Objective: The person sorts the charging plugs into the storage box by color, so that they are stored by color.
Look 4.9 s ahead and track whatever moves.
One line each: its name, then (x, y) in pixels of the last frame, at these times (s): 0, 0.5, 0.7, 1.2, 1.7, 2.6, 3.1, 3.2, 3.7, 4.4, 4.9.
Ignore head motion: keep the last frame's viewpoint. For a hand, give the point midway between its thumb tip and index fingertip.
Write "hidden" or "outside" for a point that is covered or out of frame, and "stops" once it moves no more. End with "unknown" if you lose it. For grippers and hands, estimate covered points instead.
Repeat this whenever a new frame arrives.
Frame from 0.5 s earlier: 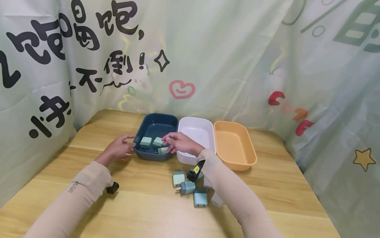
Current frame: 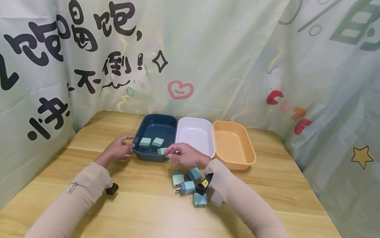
green charging plug: (178, 179) (178, 179) (177, 180) (178, 178) (178, 177) (175, 173) (173, 170) (173, 169) (171, 164) (168, 157) (165, 148)
right hand: (169, 156) (174, 172) (177, 176) (179, 180) (179, 180) (175, 174) (173, 171) (173, 170) (171, 164) (170, 158) (169, 149)

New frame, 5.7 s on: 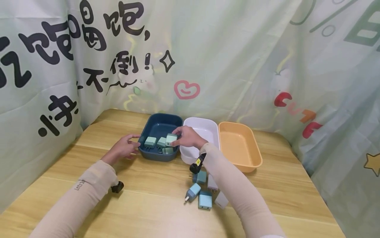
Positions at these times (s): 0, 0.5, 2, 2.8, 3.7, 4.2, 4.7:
green charging plug: (172, 139) (169, 136) (169, 132) (171, 134) stops
right hand: (174, 140) (172, 136) (172, 131) (185, 130) (207, 168) (209, 190) (209, 199)

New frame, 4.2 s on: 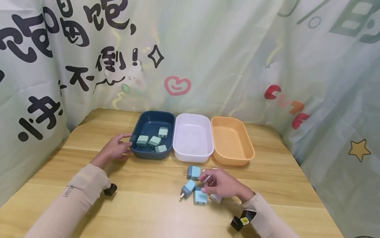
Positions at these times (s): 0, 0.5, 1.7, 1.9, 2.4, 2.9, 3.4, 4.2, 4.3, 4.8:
blue charging plug: (200, 196) (200, 196) (203, 190) (204, 185) (203, 174) (203, 165) (201, 155) (197, 144) (197, 142) (195, 136)
right hand: (203, 187) (204, 196) (206, 192) (207, 187) (207, 176) (206, 167) (204, 157) (201, 144) (201, 143) (198, 137)

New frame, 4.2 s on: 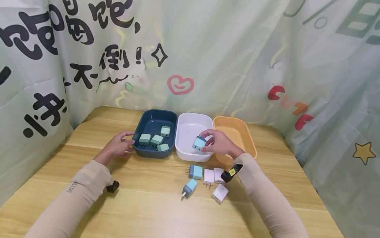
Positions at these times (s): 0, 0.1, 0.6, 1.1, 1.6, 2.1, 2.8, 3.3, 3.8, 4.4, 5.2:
blue charging plug: (200, 143) (199, 142) (197, 135) (193, 132) (192, 132) (192, 132) (185, 137) stops
right hand: (203, 144) (203, 143) (201, 137) (197, 133) (196, 132) (196, 132) (198, 132) (201, 143) (198, 161) (195, 181) (194, 190)

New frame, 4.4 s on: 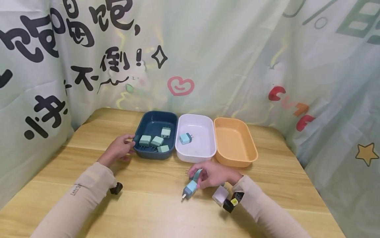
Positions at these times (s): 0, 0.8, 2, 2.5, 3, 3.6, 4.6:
blue charging plug: (191, 188) (190, 189) (191, 178) (192, 170) (191, 162) (191, 151) (192, 140)
right hand: (195, 183) (194, 191) (196, 179) (196, 171) (195, 162) (195, 151) (196, 140)

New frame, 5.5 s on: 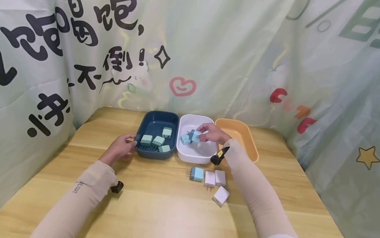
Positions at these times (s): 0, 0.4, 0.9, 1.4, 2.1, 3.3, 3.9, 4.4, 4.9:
blue charging plug: (195, 136) (196, 134) (197, 133) (198, 133) (200, 132) (198, 144) stops
right hand: (200, 135) (200, 133) (201, 132) (202, 131) (205, 131) (210, 144) (208, 165) (205, 173) (201, 177)

